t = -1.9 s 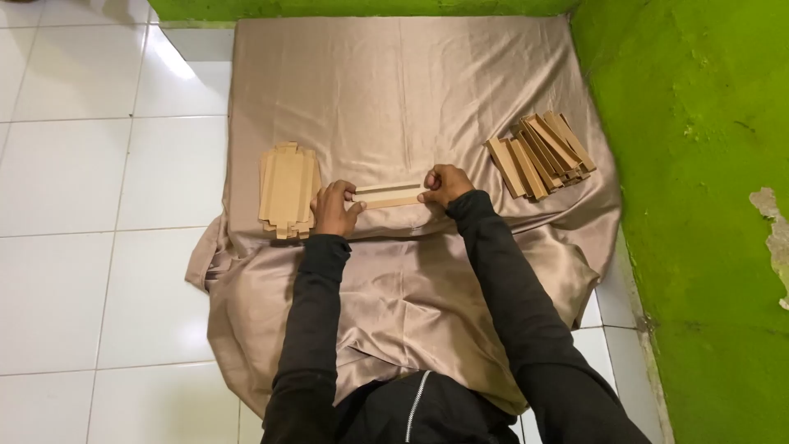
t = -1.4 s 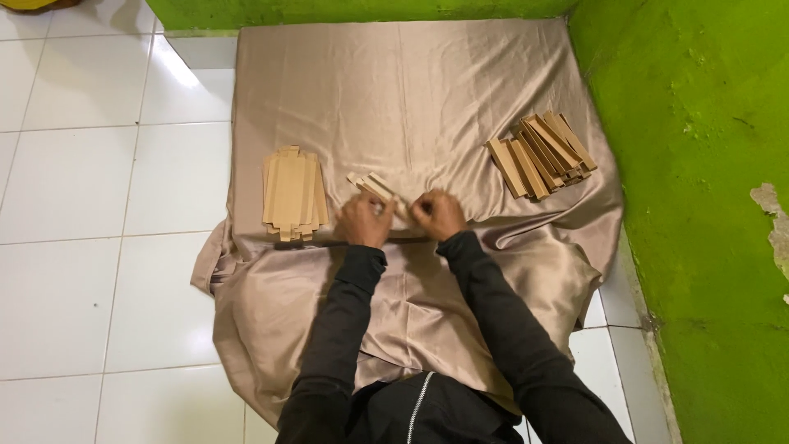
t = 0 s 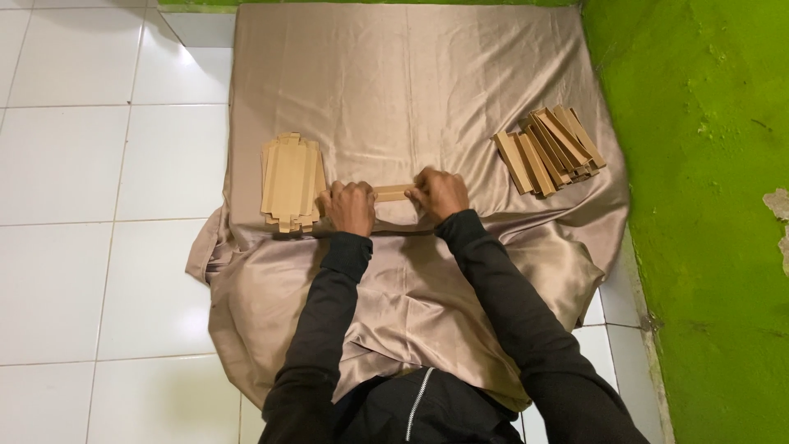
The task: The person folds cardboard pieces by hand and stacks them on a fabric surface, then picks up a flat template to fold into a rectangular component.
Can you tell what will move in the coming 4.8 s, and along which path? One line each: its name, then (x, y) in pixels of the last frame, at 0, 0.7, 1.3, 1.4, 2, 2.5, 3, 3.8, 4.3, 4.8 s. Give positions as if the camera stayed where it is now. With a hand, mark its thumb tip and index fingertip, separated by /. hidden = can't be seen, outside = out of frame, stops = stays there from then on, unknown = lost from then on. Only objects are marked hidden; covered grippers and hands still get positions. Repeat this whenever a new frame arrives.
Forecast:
left hand: (369, 195)/(369, 193) (371, 198)/(352, 176) (398, 205)/(384, 203) (398, 209)/(385, 206) (384, 194)/(380, 191) (395, 197)/(376, 183) (397, 205)/(394, 189) (391, 211)/(387, 199) (389, 219)/(390, 198) (398, 210)/(387, 152)
right hand: (408, 191)/(418, 185) (419, 192)/(428, 177) (423, 205)/(427, 198) (423, 198)/(427, 198) (429, 199)/(432, 183) (406, 221)/(398, 208) (400, 222)/(402, 205) (413, 228)/(411, 204) (407, 218)/(405, 202) (397, 194)/(404, 152)

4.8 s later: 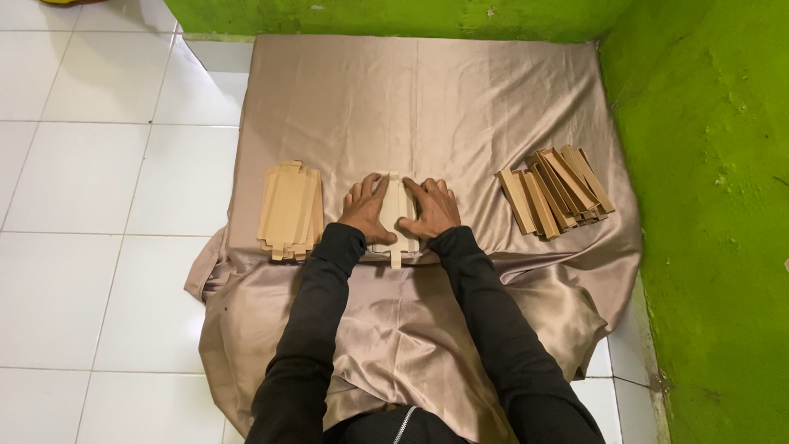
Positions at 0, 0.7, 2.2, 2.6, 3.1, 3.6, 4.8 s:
left hand: (394, 238)/(387, 180) (398, 239)/(388, 188) (399, 218)/(379, 180) (389, 229)/(387, 195) stops
right hand: (395, 222)/(406, 180) (400, 204)/(408, 180) (404, 266)/(402, 217) (403, 227)/(407, 225) (407, 217)/(409, 208) (408, 237)/(403, 230) (399, 229)/(399, 186)

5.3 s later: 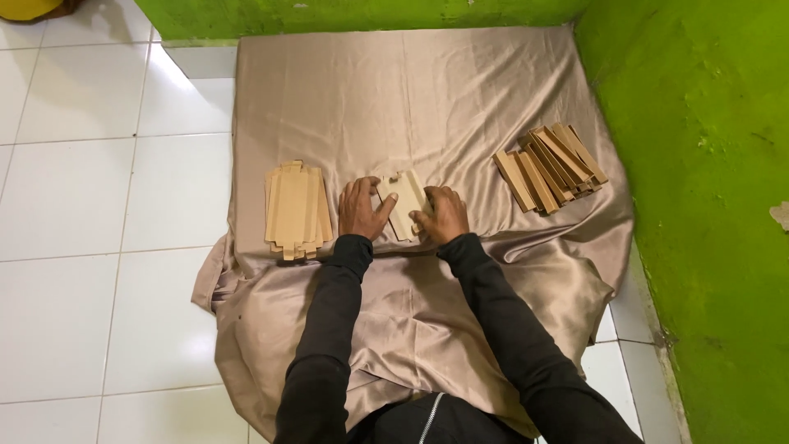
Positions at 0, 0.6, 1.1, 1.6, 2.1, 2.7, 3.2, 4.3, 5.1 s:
left hand: (394, 195)/(378, 185) (379, 196)/(380, 193) (390, 203)/(389, 192) (388, 201)/(388, 198) (387, 214)/(388, 215) (389, 226)/(399, 208) (385, 204)/(385, 193) (387, 206)/(380, 209) (391, 207)/(384, 209)
right hand: (413, 214)/(425, 191) (435, 194)/(433, 182) (440, 198)/(439, 198) (430, 197)/(430, 193) (441, 205)/(435, 202) (440, 227)/(439, 210) (430, 197)/(431, 194) (431, 201)/(432, 196) (431, 206)/(434, 205)

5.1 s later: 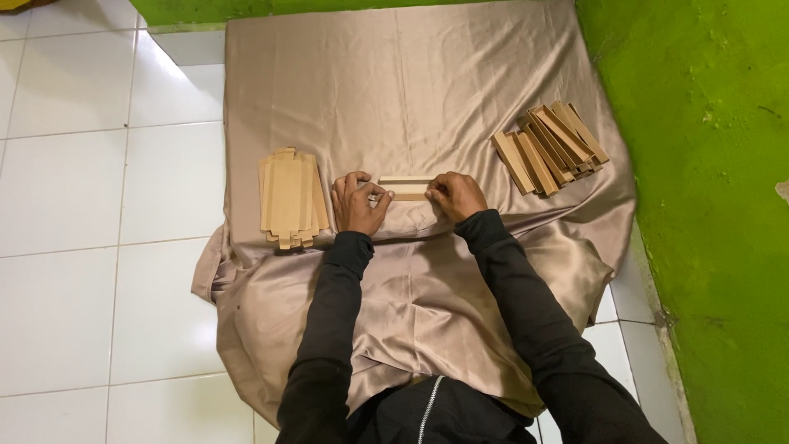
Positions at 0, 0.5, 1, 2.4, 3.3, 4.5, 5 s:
left hand: (388, 195)/(381, 198) (390, 195)/(376, 195) (385, 203)/(382, 187) (386, 191)/(381, 192) (389, 191)/(385, 190) (409, 186)/(409, 174) (409, 187)/(406, 174)
right hand: (428, 194)/(431, 192) (430, 194)/(441, 175) (427, 207)/(435, 193) (411, 197)/(414, 189) (410, 196)/(415, 179) (423, 189)/(423, 171) (426, 176)/(427, 171)

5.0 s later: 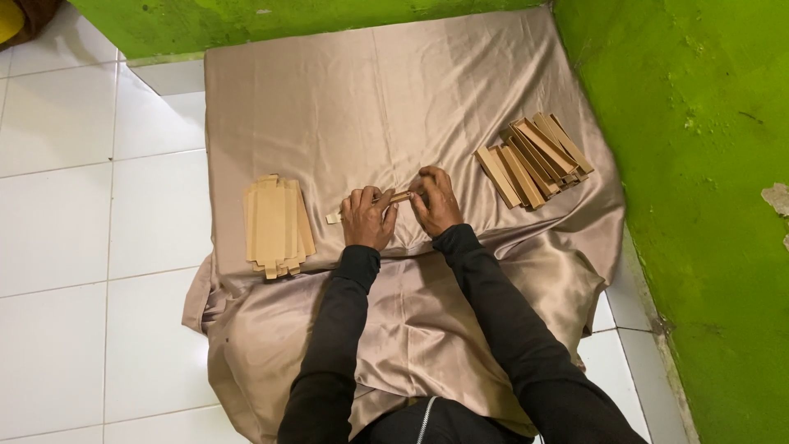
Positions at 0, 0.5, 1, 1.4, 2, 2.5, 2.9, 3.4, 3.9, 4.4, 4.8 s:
left hand: (396, 206)/(392, 193) (396, 206)/(391, 202) (395, 201)/(388, 206) (394, 204)/(391, 202) (393, 202)/(388, 193) (362, 188)/(328, 179) (392, 210)/(367, 189) (401, 216)/(370, 202) stops
right hand: (412, 194)/(413, 189) (417, 197)/(409, 196) (415, 193)/(421, 195) (409, 196)/(410, 172) (405, 188)/(409, 173) (401, 248)/(405, 214) (415, 221)/(417, 215) (412, 223)/(412, 217) (409, 221)/(412, 220) (409, 218)/(416, 210) (407, 218)/(408, 207)

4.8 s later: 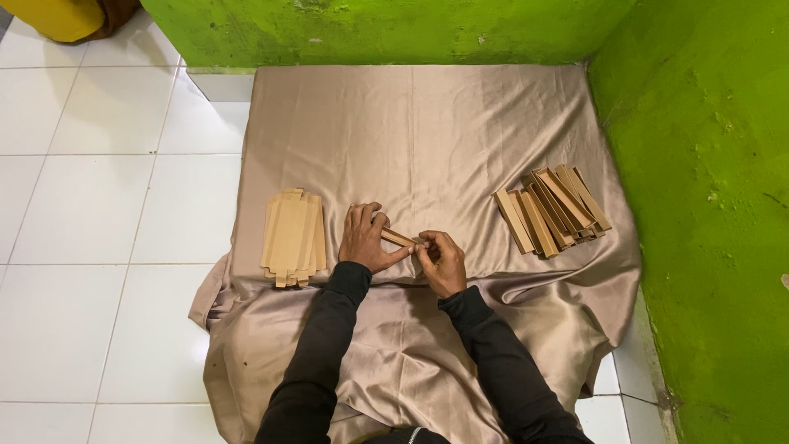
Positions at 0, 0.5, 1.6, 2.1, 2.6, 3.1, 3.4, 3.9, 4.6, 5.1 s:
cardboard piece folded into a narrow tray: (387, 233) (386, 234) (398, 234) (410, 228) (533, 220) (525, 213) stops
flat cardboard template with tabs: (288, 236) (288, 236) (288, 236) (288, 236) (288, 236) (288, 236) (288, 236) (288, 232) (330, 207) (399, 228)
left hand: (412, 248)/(385, 229) (406, 251)/(386, 230) (399, 242)/(388, 226) (396, 246)/(388, 207) (397, 245)/(388, 211) (398, 245)/(388, 211) (370, 226)/(367, 216) (303, 234)/(294, 233) (302, 210)/(300, 213) (375, 223)/(369, 218)
right hand: (417, 247)/(420, 236) (412, 251)/(408, 246) (426, 247)/(423, 239) (434, 243)/(432, 239) (578, 232)/(582, 242) (533, 231)/(540, 227) (502, 230)/(502, 229) (477, 233)/(477, 234) (471, 233)/(472, 236) (416, 246)/(425, 217)

